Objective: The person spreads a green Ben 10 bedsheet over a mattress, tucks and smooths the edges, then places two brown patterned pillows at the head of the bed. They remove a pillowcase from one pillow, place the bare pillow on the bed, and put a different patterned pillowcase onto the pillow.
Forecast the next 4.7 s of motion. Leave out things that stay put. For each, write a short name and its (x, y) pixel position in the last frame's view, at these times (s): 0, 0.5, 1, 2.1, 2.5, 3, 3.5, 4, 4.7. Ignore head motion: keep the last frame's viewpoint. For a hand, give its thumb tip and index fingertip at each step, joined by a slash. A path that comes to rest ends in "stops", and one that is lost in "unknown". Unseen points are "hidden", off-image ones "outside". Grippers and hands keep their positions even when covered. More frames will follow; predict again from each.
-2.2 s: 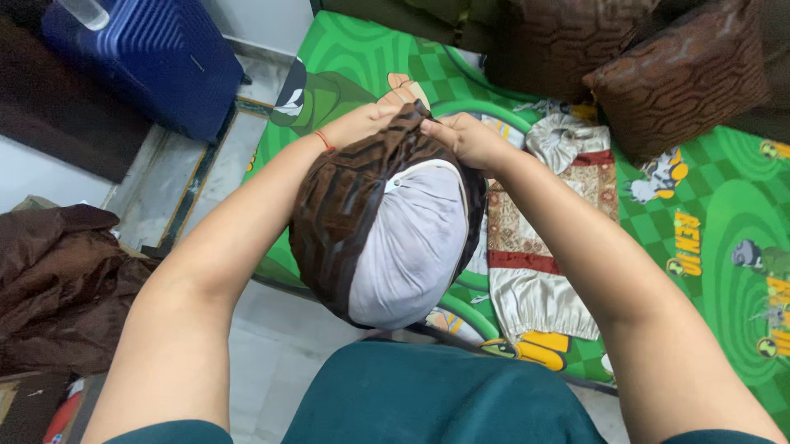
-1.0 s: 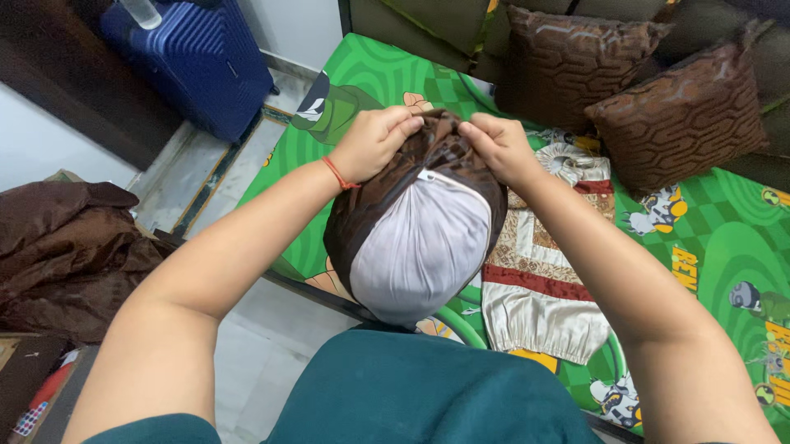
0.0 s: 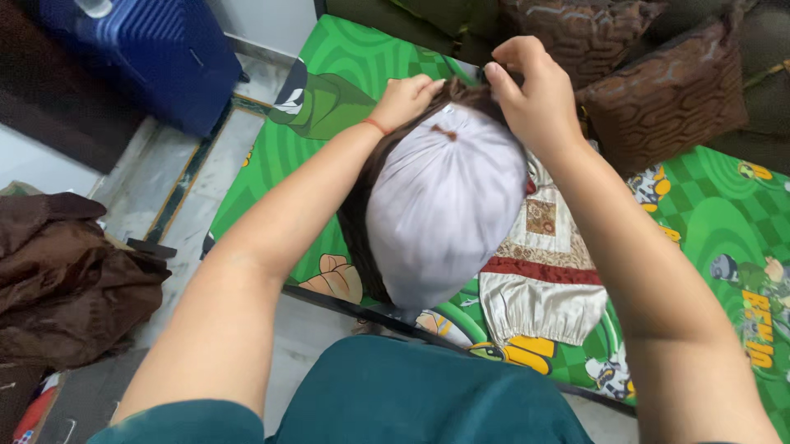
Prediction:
brown patterned bolster cover: (370, 179) (396, 222) (400, 189) (448, 211) (455, 199) (361, 150) (406, 173) (268, 201) (87, 395)
white bolster pillow: (442, 207) (475, 219) (535, 237) (580, 266) (578, 268) (581, 261) (567, 273) stops
left hand: (438, 85)/(431, 93) (505, 93)/(488, 98) (410, 121)/(399, 122) (407, 289)/(380, 276) (416, 259)/(407, 260) (290, 141)/(288, 130) (348, 243)/(368, 235) (189, 233)/(157, 192) (26, 398)/(53, 354)
right hand: (480, 86)/(492, 66) (476, 225)/(475, 175) (653, 250)/(654, 204) (476, 283)/(478, 234) (467, 286)/(458, 266) (472, 269)/(464, 247) (472, 183)/(454, 181) (484, 145)/(492, 142) (278, 202)/(266, 205)

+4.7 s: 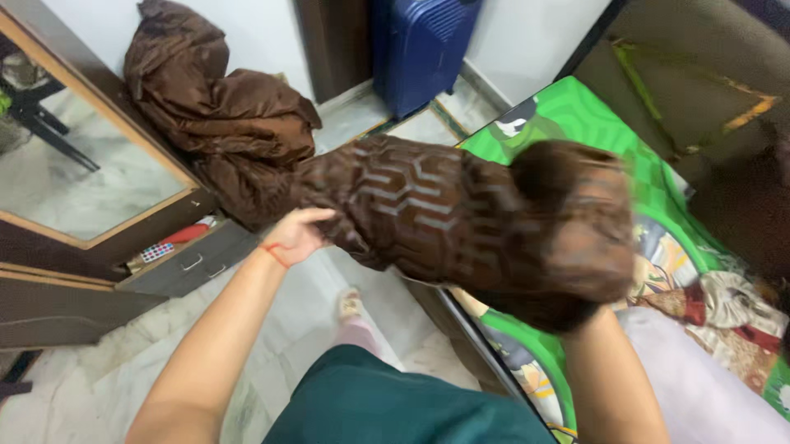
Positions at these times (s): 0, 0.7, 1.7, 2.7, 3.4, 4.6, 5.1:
brown patterned bolster cover: (463, 222) (137, 53) (147, 28) (179, 33) hidden hidden hidden
white bolster pillow: (704, 388) (704, 388) (704, 388) (704, 388) (704, 388) (757, 423) (761, 423)
left hand: (323, 208)/(340, 192) (218, 107)/(195, 58) (213, 111)/(204, 93) (358, 163)/(393, 149) (524, 346)/(582, 349) (607, 347)/(585, 304) (609, 341)/(586, 300)
right hand: (563, 182)/(546, 180) (249, 62)/(236, 76) (287, 56)/(286, 63) (434, 208)/(449, 208) outside outside outside

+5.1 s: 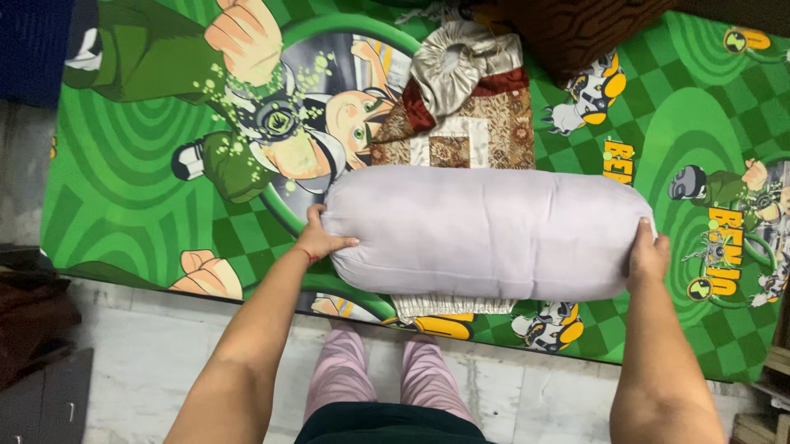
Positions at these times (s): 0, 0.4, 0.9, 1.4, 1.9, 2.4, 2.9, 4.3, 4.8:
white bolster pillow: (488, 234) (348, 206) (254, 193) (260, 190) (269, 206) stops
cream and maroon satin bolster cover: (457, 138) (457, 138) (457, 138) (470, 198) (479, 171) (545, 169) (544, 76) (727, 124) (618, 143)
left hand: (355, 240)/(320, 207) (187, 181)/(185, 183) (193, 227)/(143, 204) (232, 239)/(191, 208) (476, 285)/(490, 240) (570, 132)/(612, 118) outside outside (481, 93)/(496, 83)
right hand: (642, 219)/(649, 230) (505, 185)/(520, 185) (450, 261)/(451, 250) (447, 293)/(445, 286) (474, 252)/(468, 249) (758, 184)/outside outside outside (590, 291)/(603, 276)

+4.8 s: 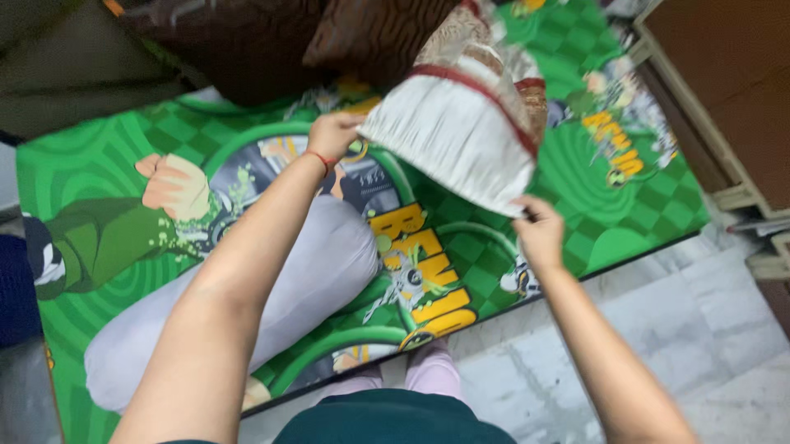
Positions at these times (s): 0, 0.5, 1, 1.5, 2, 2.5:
cream and maroon satin bolster cover: (469, 111) (439, 147) (427, 154) (404, 171) (395, 188) (391, 195)
left hand: (359, 129)/(365, 117) (325, 193)/(328, 182) (309, 196)/(310, 188) (292, 194)/(298, 184) (279, 212)/(287, 199) (282, 205)/(286, 197)
right hand: (514, 216)/(514, 200) (407, 271)/(413, 270) (377, 274)/(382, 274) (363, 283)/(369, 284) (356, 304)/(363, 301) (381, 290)/(387, 289)

